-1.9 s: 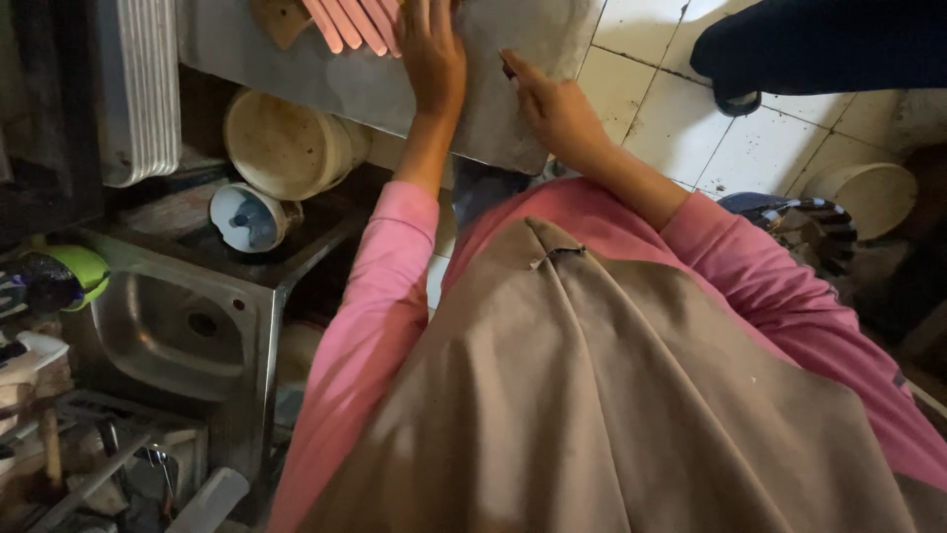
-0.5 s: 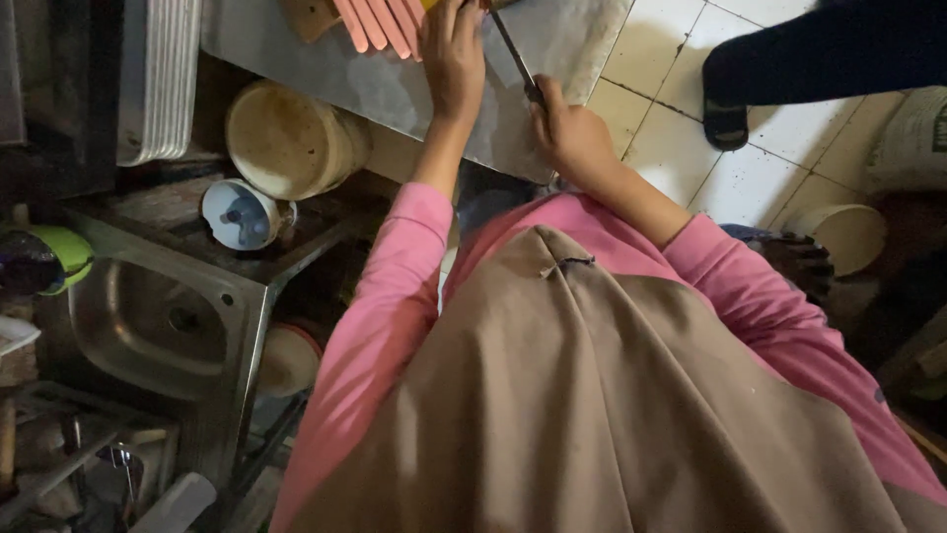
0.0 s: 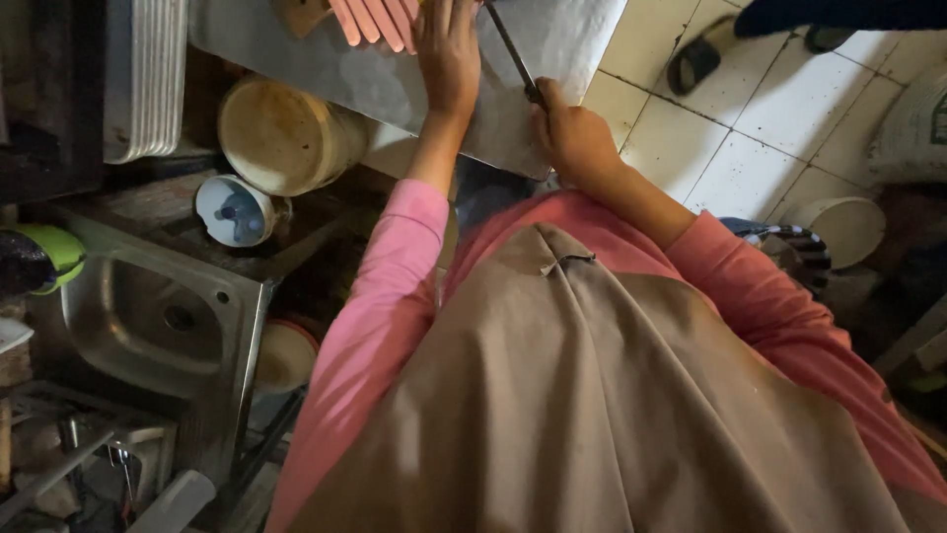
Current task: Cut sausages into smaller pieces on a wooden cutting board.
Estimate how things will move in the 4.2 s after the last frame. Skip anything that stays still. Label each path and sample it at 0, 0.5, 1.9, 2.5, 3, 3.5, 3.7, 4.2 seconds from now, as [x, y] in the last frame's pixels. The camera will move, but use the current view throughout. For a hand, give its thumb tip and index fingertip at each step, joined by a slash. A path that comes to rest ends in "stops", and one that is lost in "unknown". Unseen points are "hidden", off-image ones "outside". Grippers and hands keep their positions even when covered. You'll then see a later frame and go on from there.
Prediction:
long serrated knife with black handle: [515, 59] [510, 54] [502, 39] [514, 53] [506, 51] [491, 52] [493, 50] [507, 38]
left hand: [479, 10]/outside [475, 27]/outside [471, 16]/outside [473, 18]/[472, 9] [471, 16]/[473, 7] [461, 18]/outside [460, 11]/outside [464, 35]/[468, 6]
right hand: [537, 113]/[542, 89] [534, 114]/[538, 95] [527, 97]/[534, 101] [538, 120]/[541, 122] [530, 111]/[525, 98] [524, 121]/[531, 104] [529, 119]/[528, 101] [542, 112]/[557, 110]

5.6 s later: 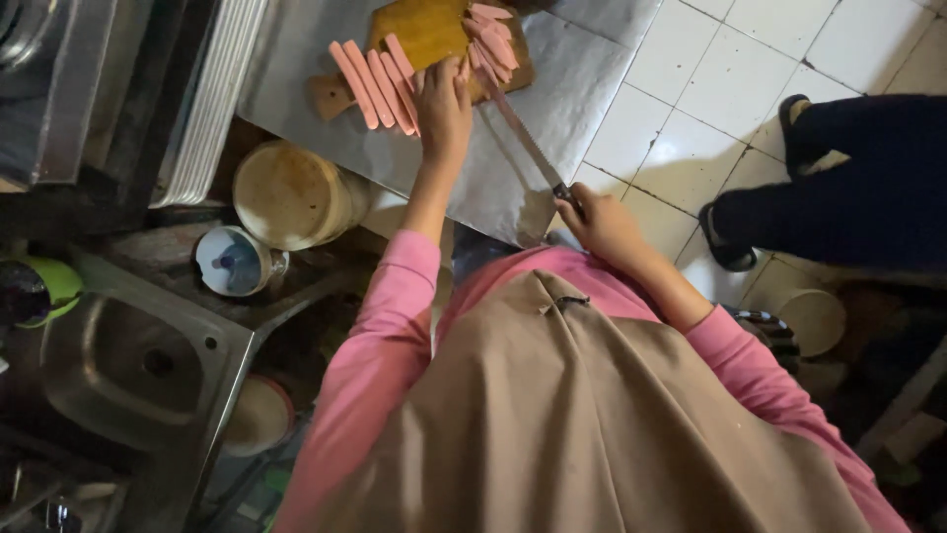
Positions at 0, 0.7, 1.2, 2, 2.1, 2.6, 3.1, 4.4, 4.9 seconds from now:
long serrated knife with black handle: [531, 145] [580, 103] [614, 97] [599, 121] [586, 123] [534, 172] [478, 134] [486, 123] [493, 111]
bunch of pink sausage slices: [493, 40] [492, 42] [474, 67] outside stops
pink sausage: [401, 62] [401, 62] [401, 62] [375, 94] [373, 97] [371, 96] [406, 96] [419, 105] [414, 104]
left hand: [463, 80]/[460, 60] [507, 45]/[479, 12] [472, 58]/[471, 50] [407, 83]/[376, 78] [417, 101]/[381, 84] [402, 89]/[397, 85] [451, 97]/[439, 82] [468, 106]/[451, 74] [464, 106]/[449, 73]
right hand: [561, 204]/[572, 208] [589, 167]/[595, 183] [615, 162]/[616, 174] [603, 181]/[606, 190] [591, 183]/[595, 188] [561, 217]/[570, 196] [505, 173]/[492, 149] [527, 173]/[507, 142] [539, 159]/[518, 129]

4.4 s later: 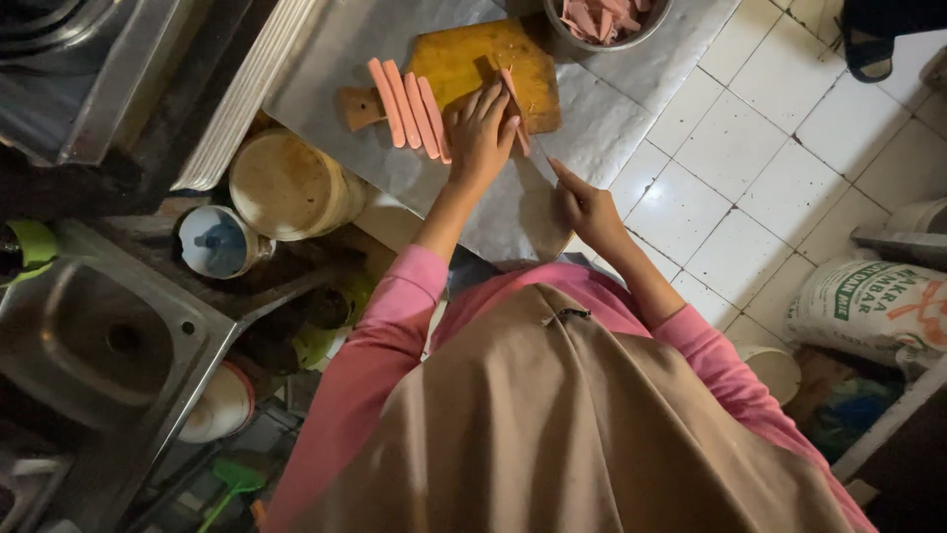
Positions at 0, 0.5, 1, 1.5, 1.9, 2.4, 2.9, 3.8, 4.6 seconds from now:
long serrated knife with black handle: [536, 141] [546, 130] [542, 140] [542, 126] [540, 141] [538, 138] [541, 127] [536, 137] [539, 118]
right hand: [568, 195]/[554, 162] [582, 183]/[566, 152] [574, 192]/[560, 160] [573, 191]/[561, 147] [568, 188]/[554, 165] [570, 186]/[553, 156] [572, 179]/[560, 148] [564, 185]/[549, 163] [565, 180]/[559, 139]

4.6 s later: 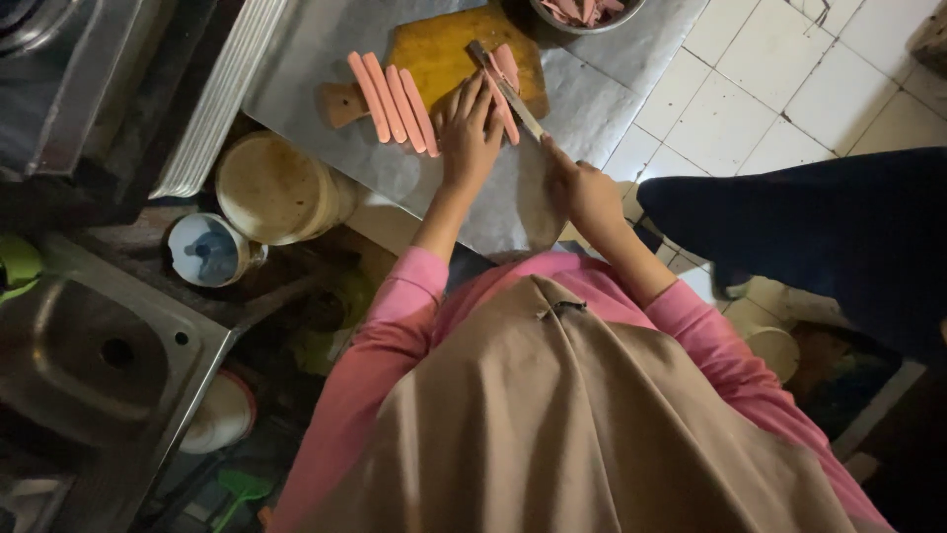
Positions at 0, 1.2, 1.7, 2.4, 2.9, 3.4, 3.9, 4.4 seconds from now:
long serrated knife with black handle: [527, 118] [548, 124] [569, 124] [542, 122] [523, 113] [515, 107] stops
pink sausage: [505, 113] [515, 110] [541, 113] [524, 90] [505, 100] [499, 96] stops
left hand: [500, 113]/[491, 81] [509, 103]/[506, 83] [541, 108]/[534, 87] [525, 77]/[517, 76] [503, 88]/[497, 74] [493, 83]/[486, 67] stops
right hand: [557, 178]/[548, 137] [578, 170]/[564, 149] [594, 181]/[579, 149] [557, 170]/[556, 138] [550, 160]/[537, 141] [549, 160]/[534, 137] [540, 160]/[529, 122] [545, 152]/[531, 135]

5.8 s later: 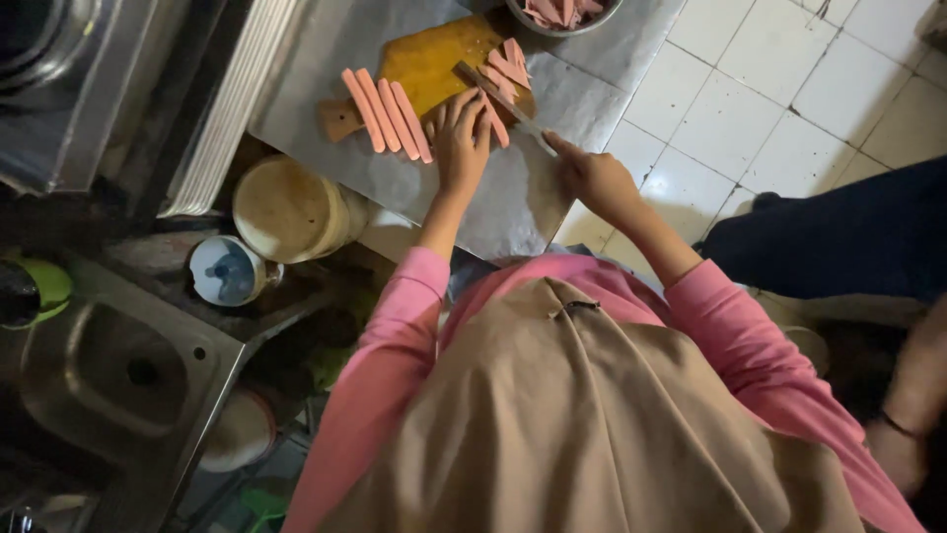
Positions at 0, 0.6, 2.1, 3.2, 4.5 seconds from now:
long serrated knife with black handle: [524, 121] [533, 118] [536, 130] [527, 113] [547, 141]
pink sausage: [496, 123] [498, 108] [515, 105] stops
left hand: [490, 114]/[486, 96] [513, 124]/[493, 82] [519, 125]/[509, 87] stops
right hand: [567, 167]/[550, 135] [559, 169]/[545, 134] [554, 168]/[540, 139] [551, 163]/[538, 128] [575, 187]/[558, 162]

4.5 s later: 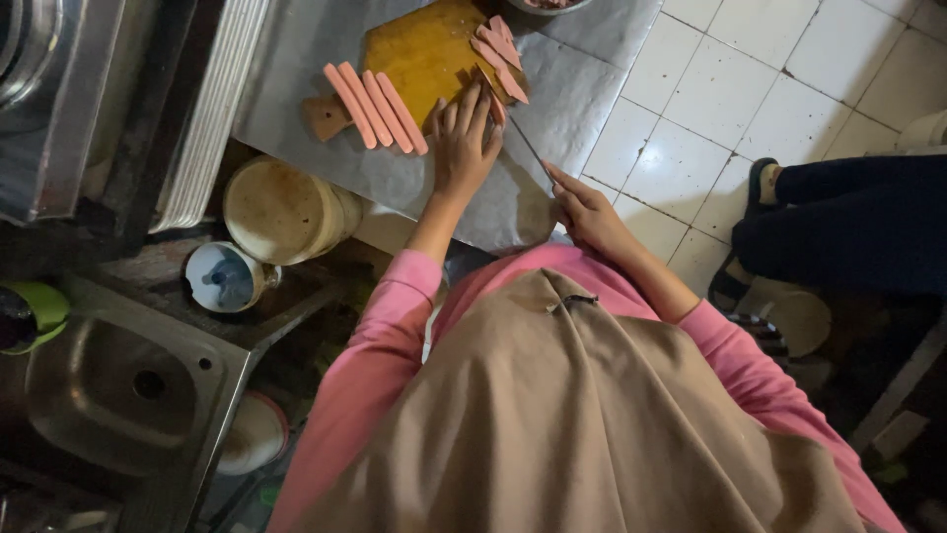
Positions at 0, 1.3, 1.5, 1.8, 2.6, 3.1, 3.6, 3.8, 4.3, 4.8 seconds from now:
long serrated knife with black handle: [528, 145] [539, 172] [538, 169] [539, 171] [543, 184] [538, 125] [522, 130] [518, 130] [512, 132] [529, 126]
pink sausage: [496, 108] [513, 149] [505, 148] [503, 147] [512, 134] [508, 99] [496, 102] stops
left hand: [500, 126]/[485, 89] [516, 170]/[508, 140] [509, 170]/[499, 139] [506, 166]/[496, 132] [516, 142]/[505, 112] [509, 121]/[506, 84] [500, 120]/[488, 84] stops
right hand: [559, 190]/[541, 166] [566, 225]/[553, 193] [569, 226]/[556, 188] [569, 225]/[558, 196] [560, 219]/[565, 199] [561, 195]/[575, 191] [550, 196]/[563, 185] [546, 196]/[559, 184] [540, 188]/[551, 176] [546, 187]/[565, 178]

